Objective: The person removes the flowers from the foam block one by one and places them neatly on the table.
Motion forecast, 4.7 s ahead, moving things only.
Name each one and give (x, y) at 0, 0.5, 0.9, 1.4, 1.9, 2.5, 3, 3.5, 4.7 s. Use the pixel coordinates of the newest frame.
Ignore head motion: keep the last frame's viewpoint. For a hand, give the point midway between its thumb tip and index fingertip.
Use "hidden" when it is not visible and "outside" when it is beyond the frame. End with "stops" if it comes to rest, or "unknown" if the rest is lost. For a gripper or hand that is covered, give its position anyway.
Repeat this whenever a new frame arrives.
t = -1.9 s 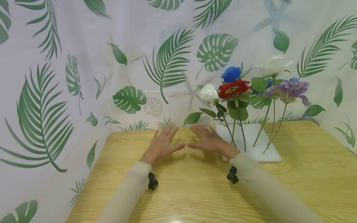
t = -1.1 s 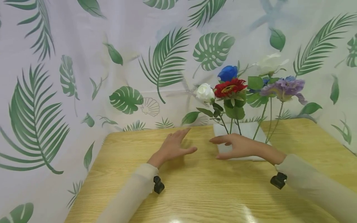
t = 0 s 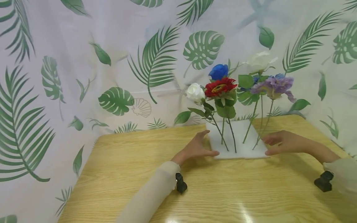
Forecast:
white foam block with roses: (237, 140) (237, 140) (236, 140) (235, 140) (227, 143) (206, 144) (189, 145) (172, 147) (160, 147)
blue iris flower: (259, 81) (259, 81) (259, 80) (258, 80) (253, 82) (233, 82) (219, 85) (199, 89) (189, 92)
purple iris flower: (274, 94) (274, 93) (274, 93) (273, 93) (263, 95) (235, 97) (211, 98) (186, 101) (166, 102)
red flower with leafy stem: (222, 94) (222, 94) (222, 95) (221, 95) (210, 98) (184, 100) (161, 102) (136, 105) (119, 105)
left hand: (216, 139) (218, 142) (218, 143) (216, 144) (209, 147) (191, 148) (175, 149) (159, 151) (147, 151)
right hand: (263, 143) (257, 141) (255, 142) (255, 143) (247, 146) (228, 146) (212, 147) (195, 148) (183, 148)

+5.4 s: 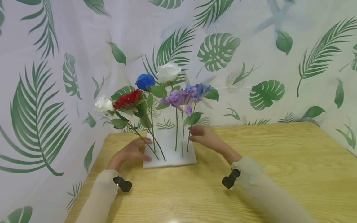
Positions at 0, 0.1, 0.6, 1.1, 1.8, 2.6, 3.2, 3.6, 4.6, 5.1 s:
blue iris flower: (199, 95) (199, 94) (196, 96) (195, 97) (192, 96) (199, 91) (213, 84) (215, 88) (216, 112) (211, 120)
right hand: (193, 132) (194, 128) (194, 126) (193, 126) (193, 124) (199, 118) (209, 114) (213, 116) (223, 133) (219, 139)

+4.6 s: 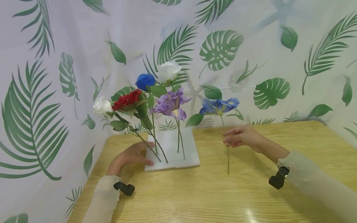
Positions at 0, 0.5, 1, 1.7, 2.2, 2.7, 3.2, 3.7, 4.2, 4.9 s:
blue iris flower: (220, 111) (214, 119) (210, 125) (209, 127) (209, 128) (209, 128) (209, 124) stops
right hand: (227, 134) (223, 140) (222, 144) (223, 147) (223, 147) (222, 148) (222, 147) (214, 140) (198, 133) (187, 137)

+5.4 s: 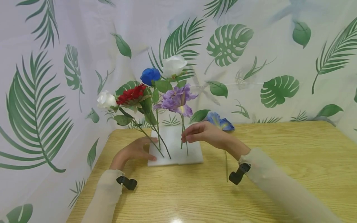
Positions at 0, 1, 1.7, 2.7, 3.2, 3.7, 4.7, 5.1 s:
purple iris flower: (180, 104) (179, 103) (188, 99) (219, 84) (228, 93) (237, 102) (234, 119) (235, 124)
right hand: (190, 135) (190, 134) (195, 132) (220, 122) (233, 125) (242, 129) (243, 140) (242, 143)

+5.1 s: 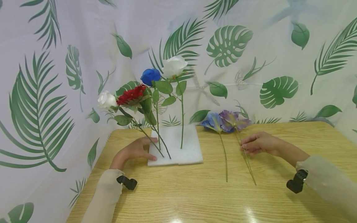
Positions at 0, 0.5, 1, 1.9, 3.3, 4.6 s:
right hand: (242, 143) (241, 144) (240, 144) (242, 141) (180, 131) (169, 141)

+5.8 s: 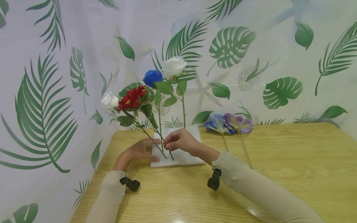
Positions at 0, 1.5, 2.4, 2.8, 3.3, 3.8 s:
red flower with leafy stem: (136, 103) (142, 102) (139, 101) (159, 106) (198, 94) (231, 80)
right hand: (172, 142) (173, 143) (173, 143) (184, 145) (206, 140) (234, 133)

